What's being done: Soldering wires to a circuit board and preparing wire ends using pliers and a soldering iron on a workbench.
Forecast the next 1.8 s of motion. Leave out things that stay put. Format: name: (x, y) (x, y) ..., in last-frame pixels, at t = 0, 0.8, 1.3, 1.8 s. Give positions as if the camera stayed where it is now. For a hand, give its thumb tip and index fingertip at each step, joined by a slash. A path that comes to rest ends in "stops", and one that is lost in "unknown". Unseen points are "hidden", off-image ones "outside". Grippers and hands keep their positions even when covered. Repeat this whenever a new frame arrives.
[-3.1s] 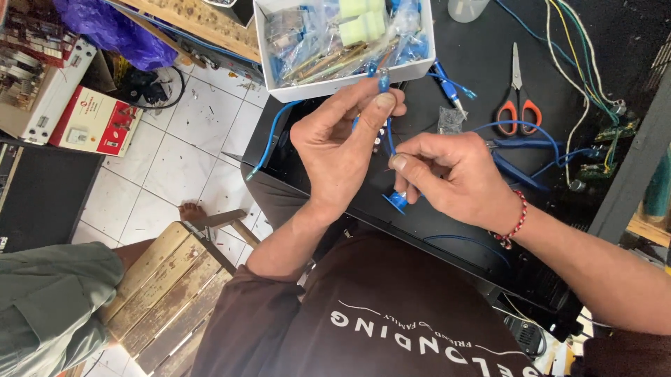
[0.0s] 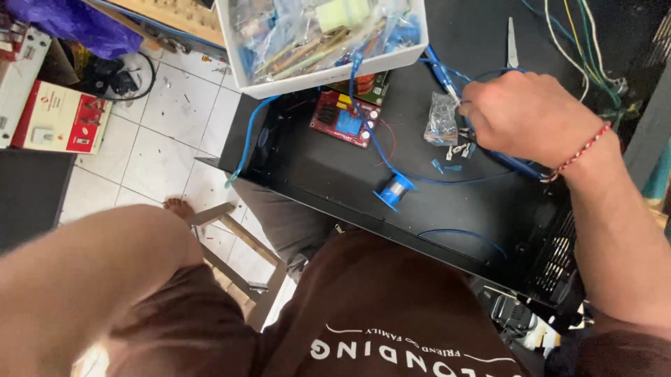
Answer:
white plastic box of parts: (323, 40) (326, 9) hidden hidden
short blue wire with connector: (447, 69) (414, 76) (403, 71) (414, 75)
right hand: (474, 109)/(492, 115) (469, 133)/(482, 142) (462, 135)/(482, 141) (462, 126)/(482, 131)

